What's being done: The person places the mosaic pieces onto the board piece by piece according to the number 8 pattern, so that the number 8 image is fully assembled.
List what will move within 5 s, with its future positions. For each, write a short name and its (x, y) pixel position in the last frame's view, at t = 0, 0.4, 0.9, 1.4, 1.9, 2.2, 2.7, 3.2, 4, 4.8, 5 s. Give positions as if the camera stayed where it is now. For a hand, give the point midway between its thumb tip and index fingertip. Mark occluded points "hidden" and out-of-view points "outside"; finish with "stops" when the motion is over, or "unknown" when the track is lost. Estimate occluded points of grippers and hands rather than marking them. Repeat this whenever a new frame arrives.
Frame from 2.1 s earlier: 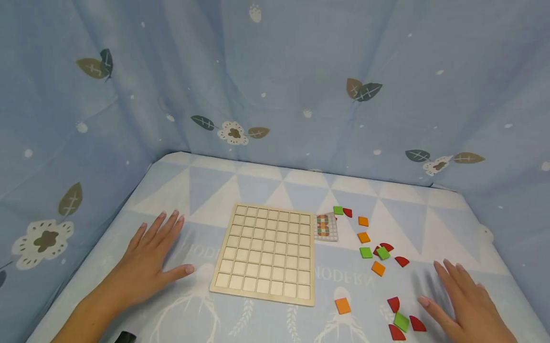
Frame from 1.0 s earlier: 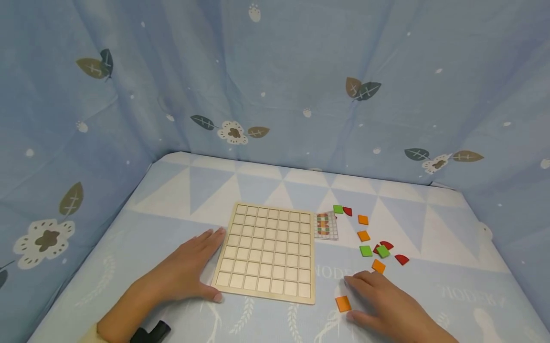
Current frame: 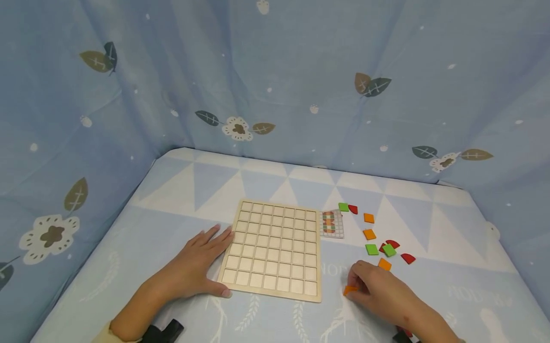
orange square tile: (350, 290) (334, 253) (308, 229) (289, 209) (280, 210) stops
red quarter-circle tile: (393, 244) (393, 244) (393, 244) (393, 244) (393, 244) (393, 244) (393, 244) (393, 244) (392, 243) (385, 233) (359, 221)
right hand: (347, 293) (334, 257) (309, 229) (288, 208) (279, 207) (280, 210) (292, 212) (351, 229) (391, 248) (382, 236) (359, 222)

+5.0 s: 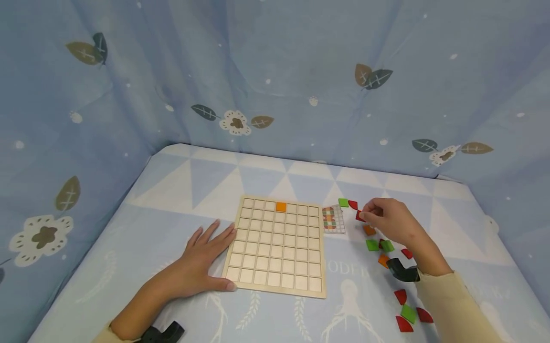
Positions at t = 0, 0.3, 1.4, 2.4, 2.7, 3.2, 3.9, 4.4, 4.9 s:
red quarter-circle tile: (360, 216) (326, 205) (290, 208) stops
green square tile: (372, 245) (372, 245) (372, 245) (372, 245) (372, 245) (370, 243) (367, 241) (315, 223) (292, 218)
right hand: (359, 218) (328, 206) (291, 207) (364, 239) (378, 249) (370, 247) (368, 244) (317, 222) (292, 215)

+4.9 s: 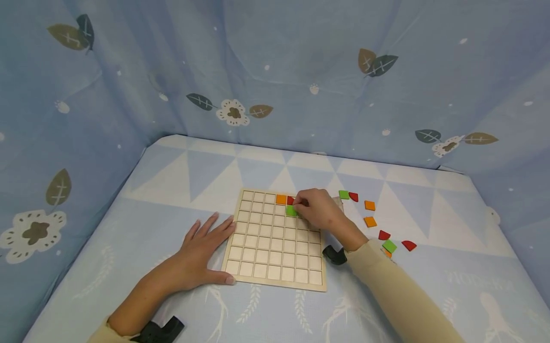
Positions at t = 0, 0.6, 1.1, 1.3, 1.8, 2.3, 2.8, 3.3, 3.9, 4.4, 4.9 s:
red quarter-circle tile: (409, 245) (409, 245) (409, 245) (409, 245) (409, 245) (409, 245) (409, 245) (410, 243) (415, 246) (351, 228) (296, 220)
right hand: (291, 209) (304, 210) (359, 223) (372, 230) (387, 237) (391, 246) (396, 245) (410, 246) (411, 252) (348, 231) (298, 222)

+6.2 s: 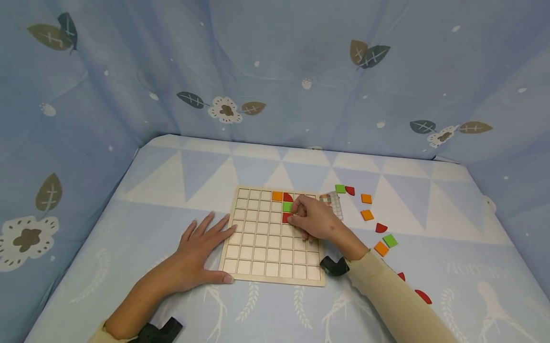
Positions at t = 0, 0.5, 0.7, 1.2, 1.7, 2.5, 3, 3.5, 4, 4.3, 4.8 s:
orange square tile: (381, 249) (381, 249) (381, 249) (381, 248) (381, 248) (366, 245) (303, 221) (276, 211) (275, 216) stops
right hand: (288, 218) (290, 226) (291, 238) (351, 241) (380, 253) (369, 246) (307, 221) (277, 209) (275, 214) (276, 217) (326, 244)

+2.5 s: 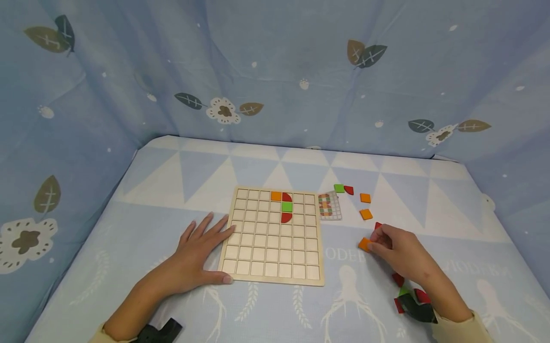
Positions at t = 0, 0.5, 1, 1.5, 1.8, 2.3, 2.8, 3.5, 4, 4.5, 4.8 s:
orange square tile: (364, 245) (301, 221) (275, 211) (274, 216) stops
red quarter-circle tile: (399, 279) (399, 279) (399, 279) (399, 279) (399, 279) (399, 279) (399, 279) (395, 278) (388, 272) (373, 260) (351, 248)
right hand: (367, 246) (305, 221) (275, 210) (274, 214) (274, 217) (324, 244) (379, 263) (389, 282) (385, 277) (373, 264) (354, 251)

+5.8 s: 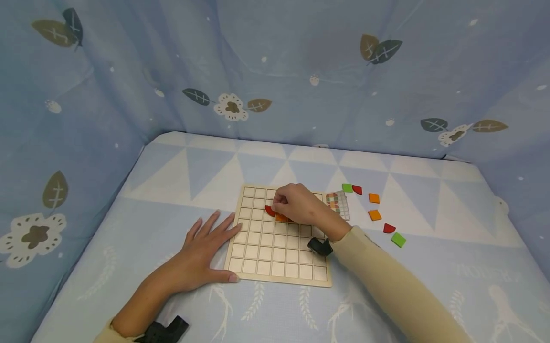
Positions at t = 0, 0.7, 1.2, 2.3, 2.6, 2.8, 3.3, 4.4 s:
green square tile: (399, 239) (399, 239) (399, 239) (404, 247) (405, 251) (405, 253) (399, 253) (273, 197)
right hand: (271, 210) (268, 213) (281, 215) (401, 239) (400, 245) (397, 245) (395, 250) (271, 195)

